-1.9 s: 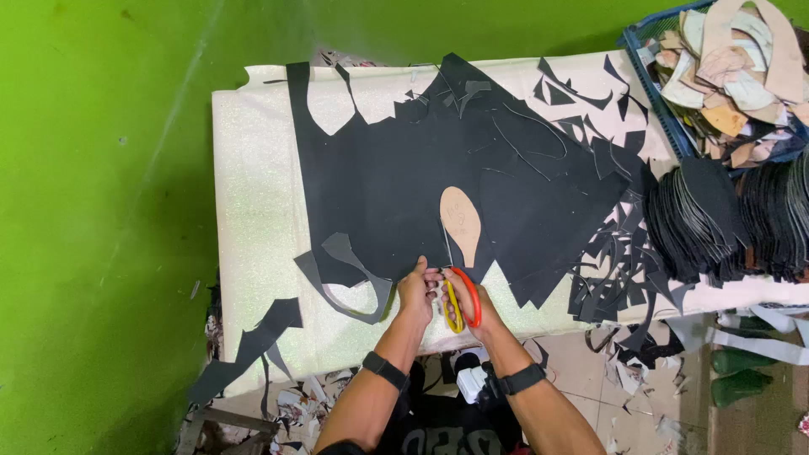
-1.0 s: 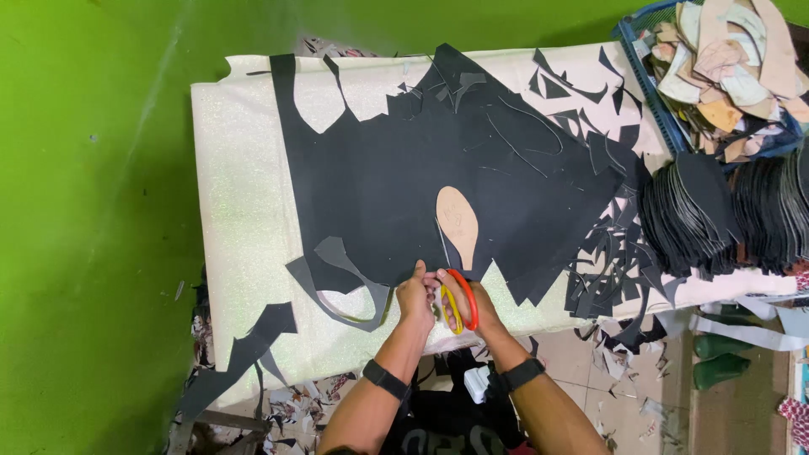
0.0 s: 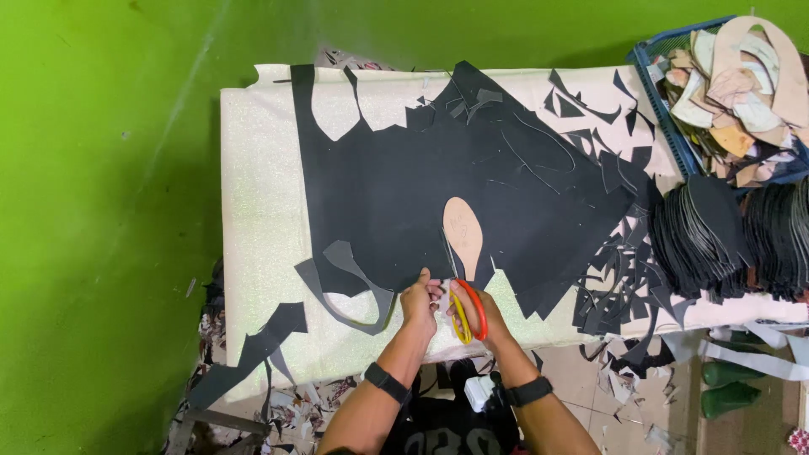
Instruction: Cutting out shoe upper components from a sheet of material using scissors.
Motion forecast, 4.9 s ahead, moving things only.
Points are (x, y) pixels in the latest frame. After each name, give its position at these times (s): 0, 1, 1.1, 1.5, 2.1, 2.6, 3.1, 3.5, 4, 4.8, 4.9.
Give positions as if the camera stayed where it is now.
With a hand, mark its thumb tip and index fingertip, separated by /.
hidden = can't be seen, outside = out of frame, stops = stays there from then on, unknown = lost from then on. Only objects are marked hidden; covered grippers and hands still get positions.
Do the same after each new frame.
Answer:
scissors with red and yellow handles: (456, 288) (458, 288) (457, 287) (458, 280) (460, 283) (459, 276) (461, 274) (461, 277) (517, 312) (556, 240) (556, 240)
left hand: (426, 269)/(436, 283) (427, 283)/(435, 295) (427, 283)/(436, 295) (426, 284)/(436, 297) (425, 281)/(434, 294) (428, 288)/(437, 301) (432, 294)/(438, 308) (428, 294)/(434, 309) (432, 297)/(433, 305) (425, 290)/(427, 295) (423, 287)/(424, 296)
right hand: (453, 281)/(450, 302) (454, 276)/(451, 303) (452, 276)/(453, 307) (448, 272)/(453, 300) (452, 281)/(452, 300) (457, 268)/(447, 280) (453, 266)/(449, 280) (452, 270)/(447, 291) (505, 318)/(518, 329) (503, 253)/(495, 216) (487, 256)/(469, 209)

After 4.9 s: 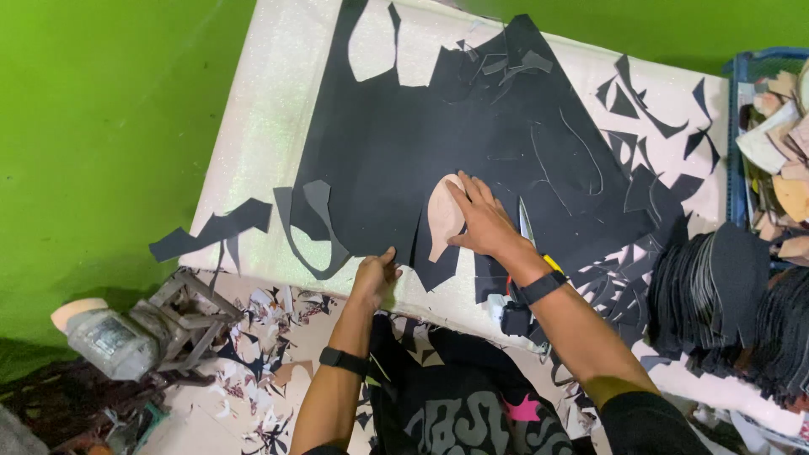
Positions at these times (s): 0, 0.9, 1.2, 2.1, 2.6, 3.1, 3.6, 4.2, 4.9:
tan pattern template: (444, 214) (435, 224) (436, 224) (435, 221) (432, 222) (429, 222) (429, 219) (433, 222) (439, 221)
left hand: (391, 249)/(390, 257) (395, 243)/(394, 249) (397, 242)/(397, 248) (410, 260)/(399, 242) (419, 271)/(403, 256) (435, 264)/(399, 244) (433, 261)/(398, 243) (422, 261)/(399, 244) (396, 255)/(398, 254)
right hand: (451, 238)/(450, 183) (439, 262)/(426, 200) (439, 263)/(427, 202) (433, 256)/(438, 205) (431, 258)/(438, 205) (425, 259)/(457, 211) (427, 252)/(463, 215) (438, 239)/(462, 229) (443, 235)/(457, 235)

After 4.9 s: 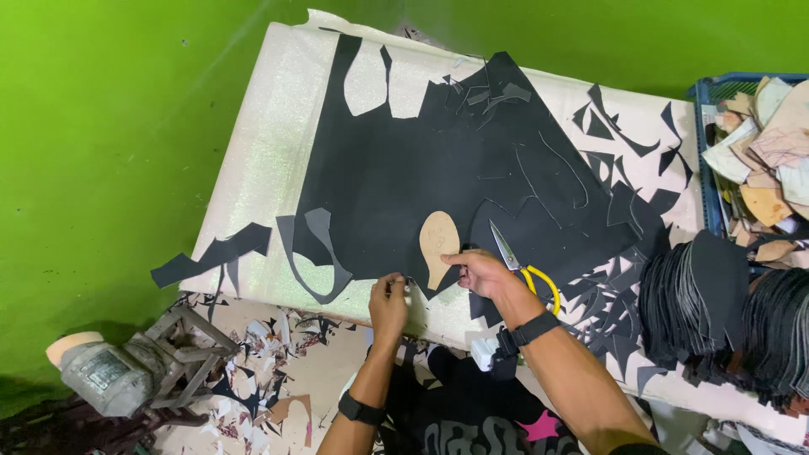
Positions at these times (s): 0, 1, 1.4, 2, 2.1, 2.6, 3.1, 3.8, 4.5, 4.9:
scissors with red and yellow handles: (517, 269) (514, 283) (515, 282) (531, 296) (532, 308) (506, 274) (472, 262) (470, 260) (469, 268) (475, 267)
tan pattern template: (439, 245) (408, 279) stops
left hand: (399, 278)/(400, 277) (409, 276)/(403, 270) (413, 276)/(409, 269) (415, 265)/(409, 267) (413, 266)/(406, 267) (411, 265)/(412, 264) stops
right hand: (443, 258)/(456, 258) (508, 289)/(520, 275) (516, 305)/(535, 278) (544, 329)/(541, 313) (557, 344)/(549, 332) (524, 273)/(509, 293) (480, 264)/(478, 291) (483, 284)/(489, 288) (472, 287)/(483, 291) (479, 266)/(485, 294)

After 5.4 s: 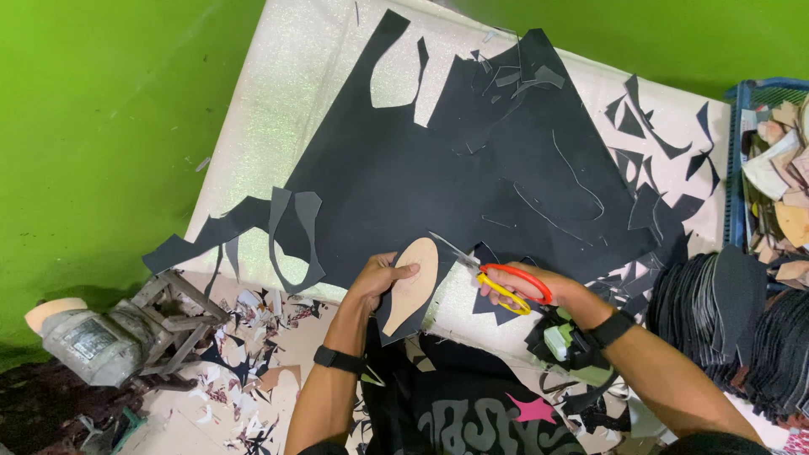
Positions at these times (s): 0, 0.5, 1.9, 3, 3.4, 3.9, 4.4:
scissors with red and yellow handles: (487, 272) (482, 259) (491, 246) (473, 235) (476, 237) (475, 235) (481, 230)
right hand: (489, 266)/(482, 291) (473, 261)/(494, 283) (487, 239)/(503, 271) (475, 251)/(503, 248) (475, 251)/(486, 249) (471, 236)/(496, 252) (479, 228)/(501, 245)

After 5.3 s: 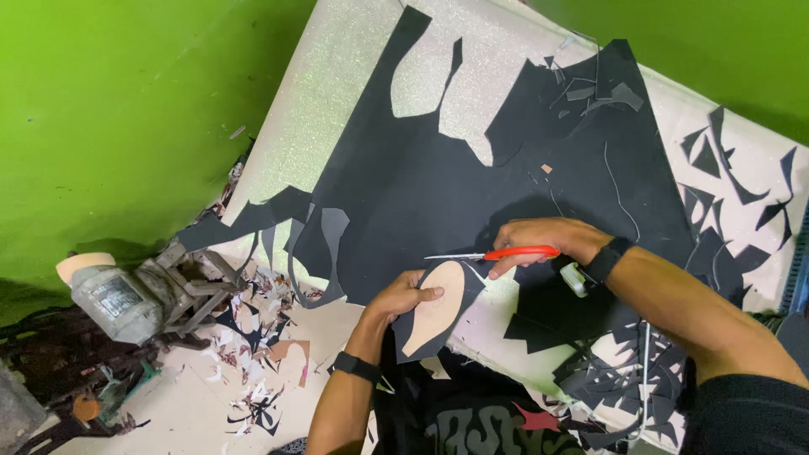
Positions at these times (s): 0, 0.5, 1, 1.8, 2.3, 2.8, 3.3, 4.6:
scissors with red and yellow handles: (490, 255) (483, 258) (546, 283) (505, 348) (511, 384) (572, 418) (597, 427) (635, 416)
tan pattern template: (437, 303) (438, 309) (422, 273) (451, 296) (436, 313) (507, 360) (533, 379) (556, 360)
large black material sheet: (489, 202) (518, 205) stops
small black material cutout: (449, 321) (448, 325) (433, 299) (486, 262) (472, 284) (555, 334) (572, 351) (600, 322)
left hand: (443, 291)/(446, 287) (445, 302)/(445, 295) (424, 261)/(427, 251) (443, 300)/(450, 276) (423, 315)/(434, 285) (498, 361)/(508, 321) (498, 329)/(532, 314) (573, 430)/(571, 398)
right hand: (491, 278)/(513, 274) (481, 280)/(508, 271) (538, 306)/(554, 304) (462, 356)/(486, 327) (464, 396)/(476, 387) (516, 424)/(527, 417) (550, 440)/(559, 420) (576, 429)/(588, 415)

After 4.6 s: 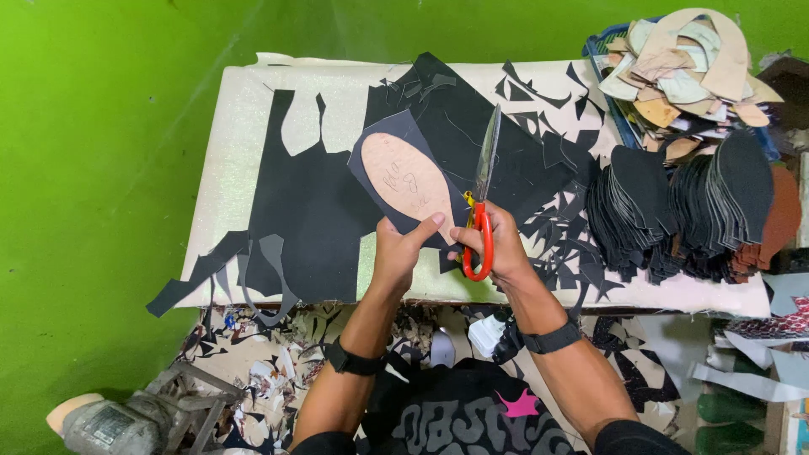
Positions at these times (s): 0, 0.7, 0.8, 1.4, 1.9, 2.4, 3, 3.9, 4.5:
scissors with red and yellow handles: (480, 200) (408, 204) (388, 217) (341, 209) (331, 206) (323, 207) (333, 214) (356, 215) (380, 250)
tan pattern template: (407, 181) (286, 165) (275, 162) (247, 161) (245, 163) (241, 163) (254, 166) (282, 176) (295, 156)
small black material cutout: (410, 138) (297, 194) (279, 193) (246, 191) (246, 194) (240, 195) (255, 199) (281, 206) (285, 180)
left hand: (438, 218)/(434, 206) (329, 174)/(327, 165) (318, 167)/(314, 162) (292, 158)/(297, 164) (290, 160)/(298, 176) (286, 156)/(290, 160) (300, 159)/(309, 177) (321, 174)/(326, 186) (322, 181)/(323, 165)
right hand: (453, 230)/(460, 222) (397, 222)/(390, 213) (376, 233)/(367, 224) (323, 222)/(333, 225) (312, 219)/(324, 217) (302, 215)/(315, 210) (313, 212)/(330, 231) (341, 216)/(342, 235) (368, 255)/(366, 254)

